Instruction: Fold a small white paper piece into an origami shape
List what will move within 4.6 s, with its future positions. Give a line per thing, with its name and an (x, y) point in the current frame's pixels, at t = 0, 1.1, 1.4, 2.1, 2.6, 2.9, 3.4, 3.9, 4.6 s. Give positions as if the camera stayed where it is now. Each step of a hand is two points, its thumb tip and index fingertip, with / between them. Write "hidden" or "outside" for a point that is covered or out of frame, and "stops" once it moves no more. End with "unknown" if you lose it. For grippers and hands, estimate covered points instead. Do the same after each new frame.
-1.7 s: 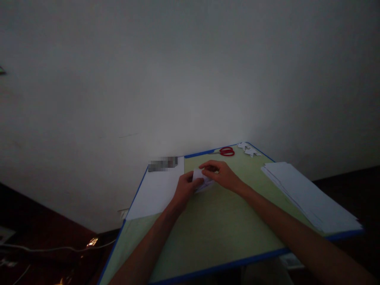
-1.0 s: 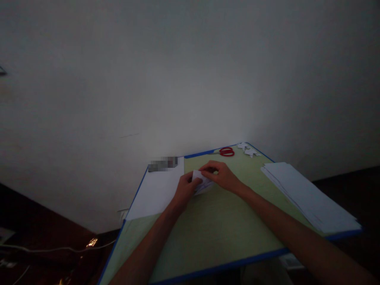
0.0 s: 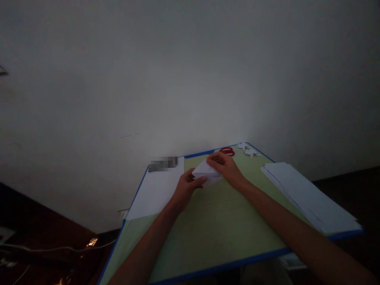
small folded white origami paper: (207, 172) (201, 179) (200, 180) (202, 183) (205, 179) (203, 181) (203, 183) (204, 182) (200, 177)
left hand: (205, 177)/(204, 173) (208, 180)/(203, 178) (206, 180)/(201, 179) (206, 183)/(204, 177) (189, 170)/(189, 171) (164, 171)/(167, 166) (165, 174)/(165, 166) (167, 167)/(166, 164) (200, 176)/(198, 175)
right hand: (207, 161)/(208, 160) (203, 173)/(196, 166) (202, 174)/(200, 169) (202, 175)/(201, 172) (204, 171)/(203, 170) (204, 173)/(202, 171) (203, 175)/(201, 173) (203, 174)/(202, 171) (203, 171)/(203, 169)

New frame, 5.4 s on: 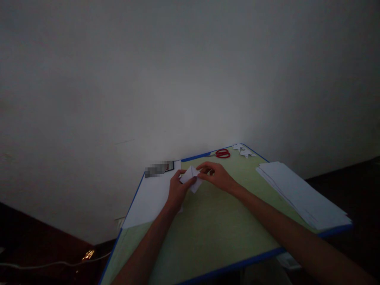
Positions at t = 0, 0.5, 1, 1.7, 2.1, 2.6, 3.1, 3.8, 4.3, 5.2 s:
small folded white origami paper: (192, 179) (197, 183) (197, 183) (199, 183) (199, 183) (198, 183) (199, 183) stops
left hand: (197, 178)/(189, 174) (198, 177)/(192, 167) (195, 174)/(194, 171) (195, 174)/(194, 176) (195, 174)/(193, 176) (195, 174)/(193, 176) (196, 175)/(193, 176) (196, 175)/(195, 175) (200, 177)/(199, 177) (201, 179)/(197, 178)
right hand: (198, 175)/(197, 171) (199, 171)/(194, 171) (198, 173)/(196, 161) (197, 176)/(195, 172) (196, 176)/(195, 170) (196, 176)/(197, 173) (198, 173)/(197, 173) stops

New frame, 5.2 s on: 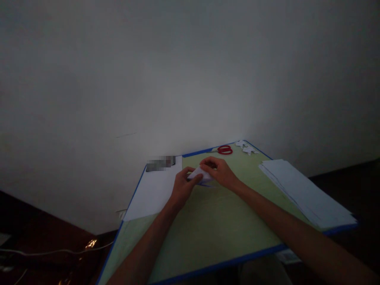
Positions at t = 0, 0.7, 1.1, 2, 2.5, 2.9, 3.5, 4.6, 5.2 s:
left hand: (203, 175)/(199, 174) (198, 171)/(200, 175) (198, 171)/(199, 176) (201, 177)/(199, 176) (200, 173)/(202, 175) (197, 172)/(199, 178) (206, 177)/(205, 180) (199, 170)/(200, 170) (199, 172)/(199, 173)

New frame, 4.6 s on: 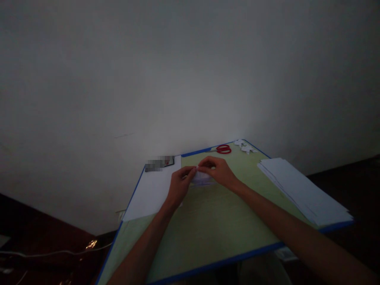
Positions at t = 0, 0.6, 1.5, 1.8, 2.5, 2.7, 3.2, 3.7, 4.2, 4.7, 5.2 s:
small folded white origami paper: (202, 177) (203, 179) (203, 180) (201, 179) (196, 169) (196, 167) (197, 169) (198, 171) (196, 170) (197, 168) (195, 166)
left hand: (197, 170)/(198, 169) (197, 171)/(197, 172) (202, 175)/(201, 175) (200, 173)/(195, 171) (186, 162)/(196, 166) (195, 169)/(195, 166) (197, 169)/(195, 170) (198, 171)/(197, 171) (201, 172)/(198, 173) (201, 173)/(197, 179) (198, 171)/(196, 175)

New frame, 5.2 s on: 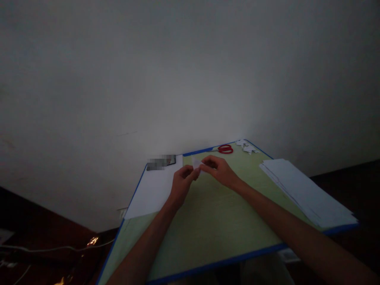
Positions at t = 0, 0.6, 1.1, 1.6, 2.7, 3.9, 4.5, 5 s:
small folded white origami paper: (197, 165) (200, 173) (200, 171) (197, 166) (198, 167) (196, 173) stops
left hand: (200, 170)/(198, 174) (200, 170)/(200, 173) (200, 170)/(199, 171) (200, 169)/(198, 165) (196, 168)/(196, 169) (196, 168)/(195, 170) (198, 169)/(199, 168) (198, 169)/(198, 169)
right hand: (200, 167)/(201, 167) (201, 165)/(200, 162) (201, 166)/(199, 162) (203, 164)/(203, 163) (204, 163)/(199, 155) (204, 175)/(196, 175) (200, 170)/(198, 166) (199, 169)/(198, 168)

